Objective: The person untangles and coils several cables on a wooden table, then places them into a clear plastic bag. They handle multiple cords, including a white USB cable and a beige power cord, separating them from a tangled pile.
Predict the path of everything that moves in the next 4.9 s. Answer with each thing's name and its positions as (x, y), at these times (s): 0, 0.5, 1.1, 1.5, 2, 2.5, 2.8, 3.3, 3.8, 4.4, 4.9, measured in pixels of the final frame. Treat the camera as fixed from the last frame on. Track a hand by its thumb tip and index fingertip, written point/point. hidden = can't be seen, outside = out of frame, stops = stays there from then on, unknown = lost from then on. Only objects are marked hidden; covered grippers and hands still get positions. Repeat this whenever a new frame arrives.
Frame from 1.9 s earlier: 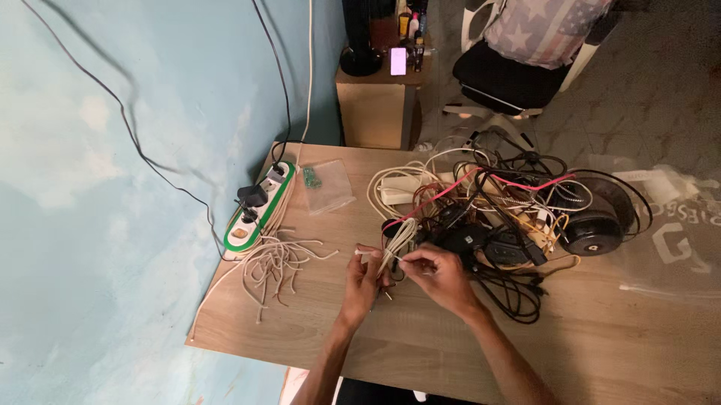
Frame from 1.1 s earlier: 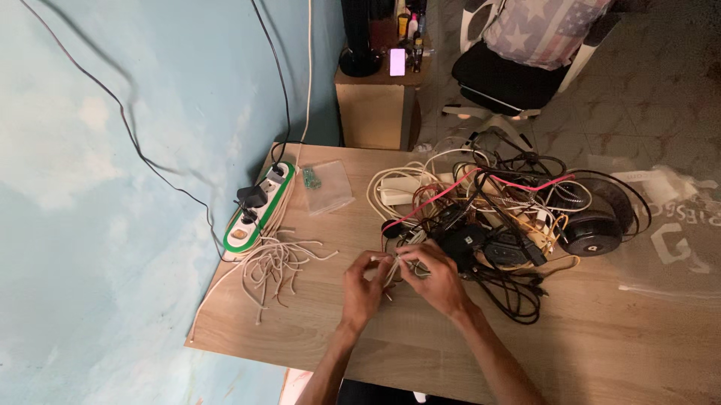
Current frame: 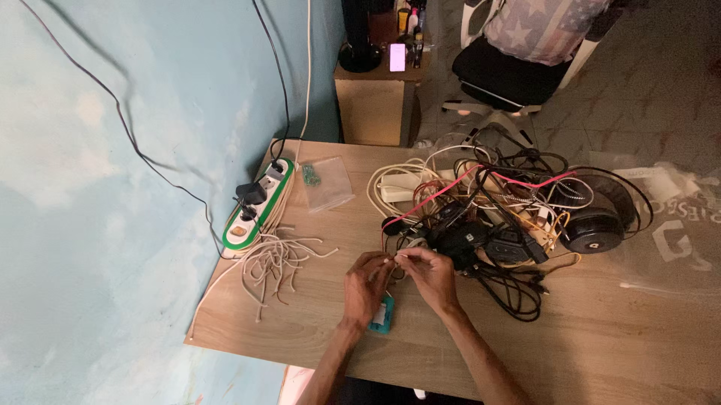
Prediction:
coiled white cord with teal charger: (389, 288) (367, 296) (366, 297) (368, 297) (369, 295) (371, 296) (372, 291) (380, 283) (385, 268) (480, 273) (640, 326)
left hand: (389, 264)/(390, 256) (356, 275)/(359, 265) (358, 271)/(360, 266) (362, 275)/(353, 269) (359, 272)/(355, 263) (363, 268)/(369, 264) (356, 266)/(356, 261) (357, 265)/(360, 264) (381, 259)/(383, 250) (468, 268)/(442, 208) (609, 317)/(606, 300)
right hand: (399, 259)/(399, 253) (372, 265)/(370, 261) (367, 267)/(364, 262) (369, 267)/(365, 264) (370, 275)/(369, 269) (370, 280)/(371, 275) (377, 268)/(379, 265) (396, 262)/(397, 263) (397, 271)/(398, 252) (485, 303)/(495, 276) (640, 344)/(645, 312)

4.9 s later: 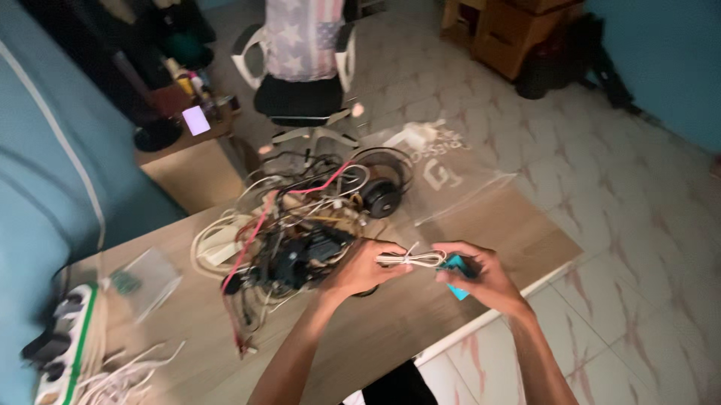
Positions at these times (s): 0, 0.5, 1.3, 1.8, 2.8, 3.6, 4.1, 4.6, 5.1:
coiled white cord with teal charger: (433, 264) (498, 256) (498, 249) (473, 194) (466, 198) (467, 190) (448, 153) stops
large clear plastic bag with logo: (442, 172) (441, 179) (470, 200) (475, 200) (474, 195) (482, 210) (482, 235) (473, 221) (462, 180)
left hand: (411, 270)/(408, 257) (453, 243)/(451, 209) (463, 250)/(479, 238) (467, 263)/(486, 241) (502, 231)/(512, 216) (504, 255)/(512, 244) (473, 258)/(475, 231) (471, 253)/(468, 225) (448, 238)/(447, 224)
right hand: (439, 278)/(433, 251) (520, 262)/(514, 251) (516, 247)/(510, 239) (484, 195)/(481, 190) (490, 199)/(494, 191) (490, 212)/(493, 205) (525, 279)/(517, 278) (457, 216)/(476, 196) (439, 174)/(455, 159)

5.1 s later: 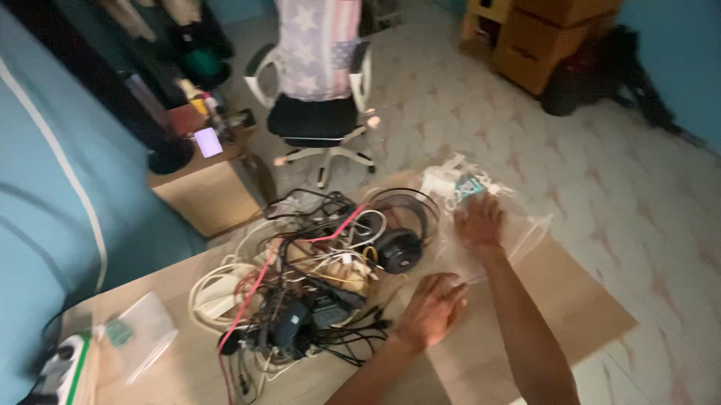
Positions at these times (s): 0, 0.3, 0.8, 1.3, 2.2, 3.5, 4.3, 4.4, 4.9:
tangled pile of cables and black adapters: (303, 290) (303, 290) (300, 299) (289, 302) (264, 309) (259, 315) stops
left hand: (465, 302)/(465, 284) (403, 306)/(407, 288) (294, 333)/(270, 297) (257, 326)/(249, 296) (209, 353)/(212, 344) (160, 365)/(168, 357) (159, 348)/(176, 341) (165, 345)/(178, 337) (289, 367)/(259, 326)
right hand: (456, 213)/(475, 195) (459, 209)/(467, 190) (346, 255)/(340, 238) (338, 263)/(315, 246) (261, 373)/(250, 366) (260, 347)/(260, 335) (266, 327)/(267, 311) (274, 313)/(276, 304) (351, 267)/(344, 260)

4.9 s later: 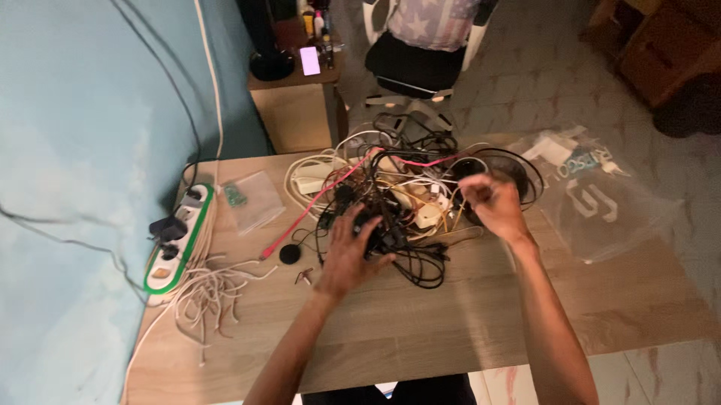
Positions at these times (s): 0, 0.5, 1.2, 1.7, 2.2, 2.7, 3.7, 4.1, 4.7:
short white USB cable: hidden hidden hidden (398, 191) (397, 187) (369, 216) (369, 230) (373, 235) (346, 230)
left hand: (392, 257)/(378, 215) (382, 241)/(371, 215) (326, 221)/(324, 212) (333, 228)/(331, 217) (379, 233)/(369, 219) (365, 219)/(370, 213) (360, 230)/(363, 228) (364, 240)/(365, 239) (336, 224)/(345, 223)
right hand: (463, 191)/(457, 184) (457, 208)/(456, 195) (391, 210)/(395, 210) (395, 208)/(396, 200) (421, 204)/(417, 196) (393, 233)/(389, 224) (379, 239)/(374, 234) (382, 239)/(378, 236) (359, 253)/(358, 245)

